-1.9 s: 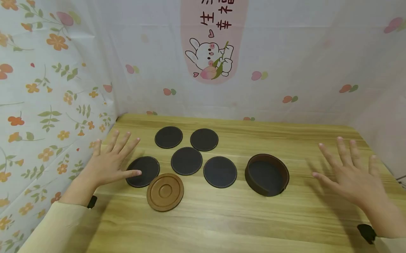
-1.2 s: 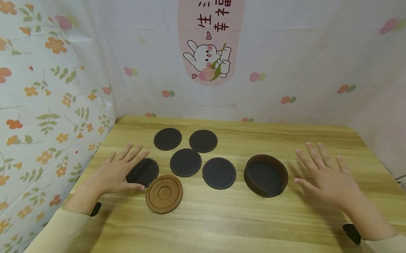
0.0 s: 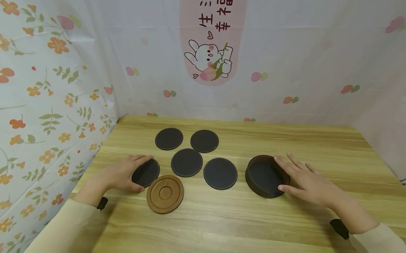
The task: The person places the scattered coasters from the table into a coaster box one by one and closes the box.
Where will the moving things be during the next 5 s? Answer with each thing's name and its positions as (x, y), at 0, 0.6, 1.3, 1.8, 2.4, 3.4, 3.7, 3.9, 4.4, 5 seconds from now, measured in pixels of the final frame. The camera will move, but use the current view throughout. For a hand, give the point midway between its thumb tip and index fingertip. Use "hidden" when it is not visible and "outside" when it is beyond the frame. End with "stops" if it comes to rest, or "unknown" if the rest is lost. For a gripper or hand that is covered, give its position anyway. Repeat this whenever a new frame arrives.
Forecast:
round black coaster: (144, 173) (143, 172) (150, 167) (163, 165) (184, 164) (232, 164) (244, 164) (251, 165) (266, 170) (272, 174)
left hand: (150, 173) (148, 171) (153, 166) (167, 165) (189, 165) (237, 166) (248, 166) (255, 167) (270, 172) (277, 176)

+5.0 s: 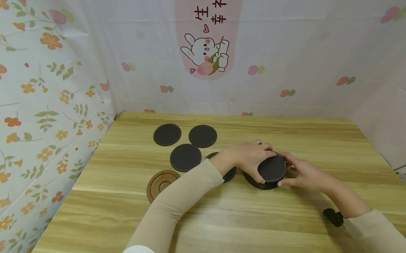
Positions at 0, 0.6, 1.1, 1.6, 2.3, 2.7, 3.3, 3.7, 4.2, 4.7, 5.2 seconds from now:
round black coaster: (220, 167) (220, 167) (220, 167) (220, 167) (220, 169) (220, 169) (225, 168) (228, 165) (236, 163) (252, 162) (267, 166)
left hand: (274, 169) (271, 167) (237, 162) (226, 169) (225, 172) (225, 172) (230, 170) (233, 167) (240, 165) (255, 165) (270, 168)

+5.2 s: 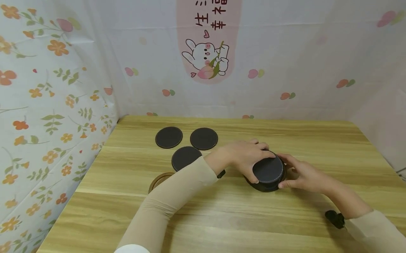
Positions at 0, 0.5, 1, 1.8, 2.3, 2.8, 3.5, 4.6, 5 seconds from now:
left hand: (270, 170) (275, 171) (275, 173) (261, 164) (214, 150) (194, 153) (193, 160) (193, 161) (196, 162)

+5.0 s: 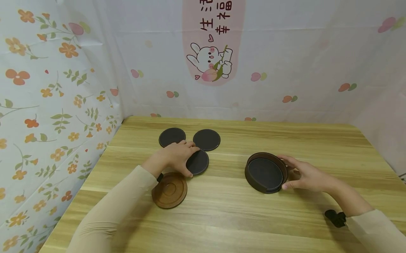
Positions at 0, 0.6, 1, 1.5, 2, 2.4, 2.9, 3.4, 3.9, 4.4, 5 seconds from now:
round black coaster: (195, 162) (203, 162) (217, 162) (234, 161) (252, 164) (263, 165) (272, 171) (273, 173) (272, 170) (265, 172) (265, 172)
left hand: (199, 162) (207, 163) (220, 163) (237, 163) (254, 165) (265, 166) (274, 172) (276, 174) (275, 171) (270, 168) (236, 148)

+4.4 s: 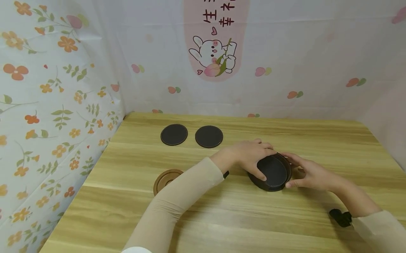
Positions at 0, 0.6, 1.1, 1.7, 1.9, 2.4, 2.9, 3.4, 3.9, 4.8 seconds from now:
round black coaster: (209, 136) (209, 136) (209, 136) (210, 137) (210, 137) (210, 137) (212, 139) (218, 145) (227, 149) (247, 150)
left hand: (274, 166) (240, 146) (221, 135) (218, 137) (217, 137) (217, 139) (218, 140) (223, 146) (232, 150) (251, 153)

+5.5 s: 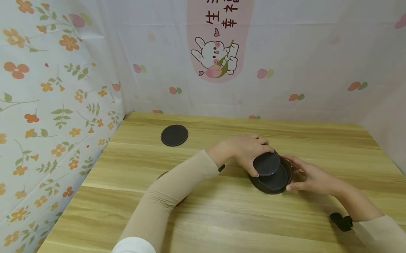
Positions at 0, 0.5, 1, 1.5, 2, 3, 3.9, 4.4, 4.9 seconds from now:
round black coaster: (266, 162) (278, 170) (278, 173) (271, 172) stops
left hand: (270, 164) (282, 172) (283, 175) (271, 168) (241, 146) (185, 133) (180, 137) stops

